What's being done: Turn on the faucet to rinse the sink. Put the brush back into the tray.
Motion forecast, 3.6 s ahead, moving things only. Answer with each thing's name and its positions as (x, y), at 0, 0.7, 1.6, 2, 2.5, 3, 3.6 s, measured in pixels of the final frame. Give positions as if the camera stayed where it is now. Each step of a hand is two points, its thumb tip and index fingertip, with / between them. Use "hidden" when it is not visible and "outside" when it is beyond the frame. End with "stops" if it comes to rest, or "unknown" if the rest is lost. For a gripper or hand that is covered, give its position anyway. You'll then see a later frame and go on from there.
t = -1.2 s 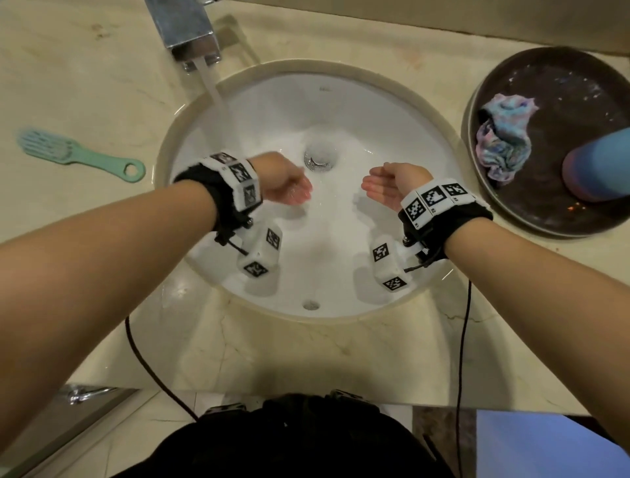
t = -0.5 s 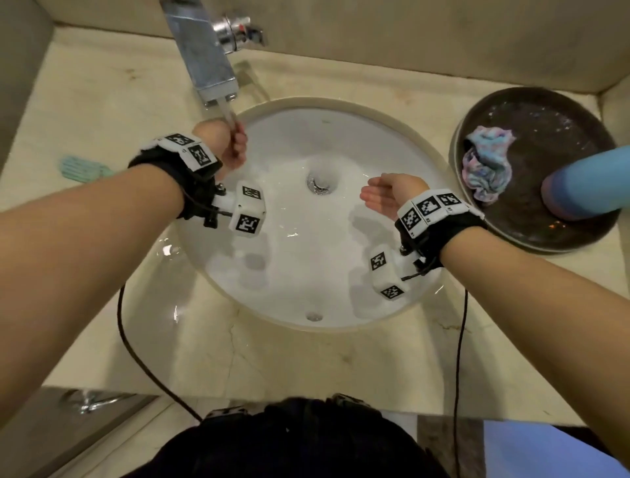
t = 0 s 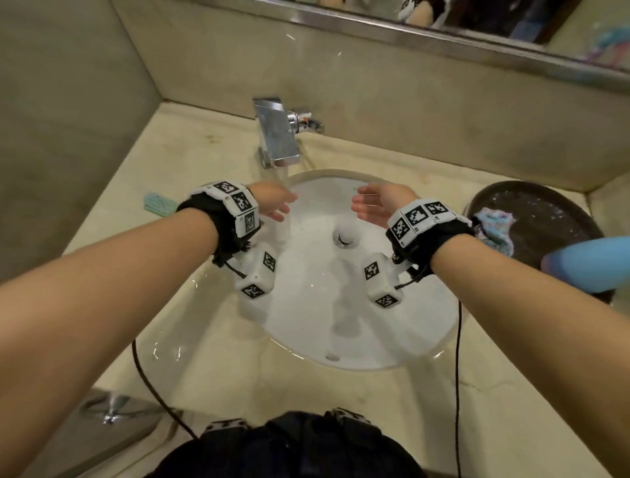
mint green scrub brush: (169, 207) (169, 207) (169, 207) (178, 214) (191, 212) (259, 206) (501, 230)
left hand: (297, 194)/(291, 196) (241, 176)/(248, 188) (137, 213)/(141, 217) (95, 237)/(100, 242) (99, 238)/(102, 243) (192, 200)/(194, 205) (393, 197)/(398, 207)
right hand: (367, 189)/(359, 194) (324, 143)/(315, 129) (230, 201)/(232, 206) (197, 228)/(205, 220) (217, 229)/(223, 226) (284, 226)/(288, 221) (486, 259)/(505, 263)

